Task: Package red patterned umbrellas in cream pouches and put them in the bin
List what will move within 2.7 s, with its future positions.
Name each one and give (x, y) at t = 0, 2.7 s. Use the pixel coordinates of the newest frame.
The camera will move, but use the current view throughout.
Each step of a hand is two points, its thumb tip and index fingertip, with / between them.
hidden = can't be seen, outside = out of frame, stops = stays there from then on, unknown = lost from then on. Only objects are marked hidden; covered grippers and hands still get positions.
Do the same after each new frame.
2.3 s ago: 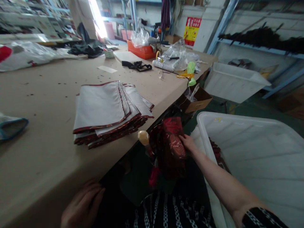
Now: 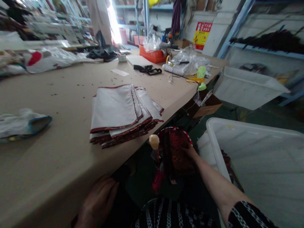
red patterned fabric pouch: (180, 149) (189, 189)
left hand: (117, 186)/(117, 184) (181, 176)/(173, 179)
right hand: (182, 148)/(184, 143) (195, 169)/(186, 154)

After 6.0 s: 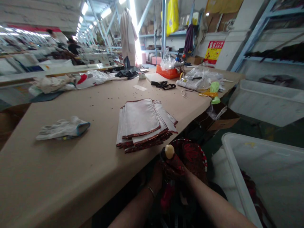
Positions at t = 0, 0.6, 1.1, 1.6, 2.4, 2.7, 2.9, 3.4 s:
red patterned fabric pouch: hidden (174, 149) (168, 157) (168, 154) (219, 111) (199, 152) (192, 166) (190, 169)

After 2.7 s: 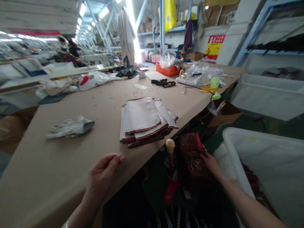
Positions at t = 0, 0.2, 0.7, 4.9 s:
red patterned fabric pouch: (198, 149) (191, 161) (190, 168) (190, 168)
red patterned pouch with cream lining: (143, 114) (143, 114) (143, 114) (163, 150)
left hand: (119, 157)/(119, 158) (124, 148)/(125, 147) (129, 131)/(134, 130) (166, 161)/(163, 149)

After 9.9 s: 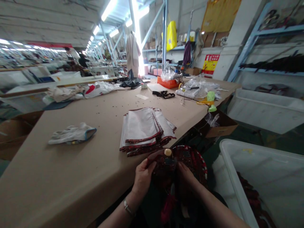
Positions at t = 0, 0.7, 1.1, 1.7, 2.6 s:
red patterned pouch with cream lining: (163, 166) (200, 147) (189, 170) (187, 172) (187, 172)
left hand: (157, 161)/(157, 157) (119, 157)/(120, 161) (124, 154)/(126, 153) (127, 144)/(133, 139) (129, 141)/(133, 143)
right hand: (175, 168)/(172, 163) (199, 142)/(197, 143) (197, 165)/(197, 162) (193, 169)/(191, 165) (189, 183)/(186, 179)

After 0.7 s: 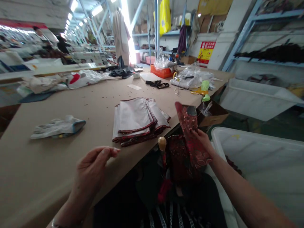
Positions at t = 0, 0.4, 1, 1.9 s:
red patterned pouch with cream lining: (192, 135) (183, 157) (180, 159) (180, 159)
left hand: (109, 148)/(111, 152) (115, 145)/(117, 143) (119, 136)/(125, 130) (120, 132)/(125, 134)
right hand: (191, 130)/(190, 132) (189, 152)/(190, 149) (185, 156)/(184, 153) (181, 168)/(179, 165)

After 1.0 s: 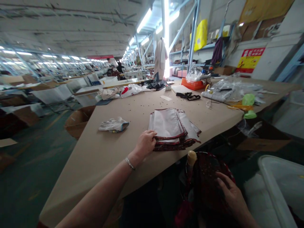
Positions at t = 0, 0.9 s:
right hand: (218, 179)/(215, 175) (212, 192)/(208, 188)

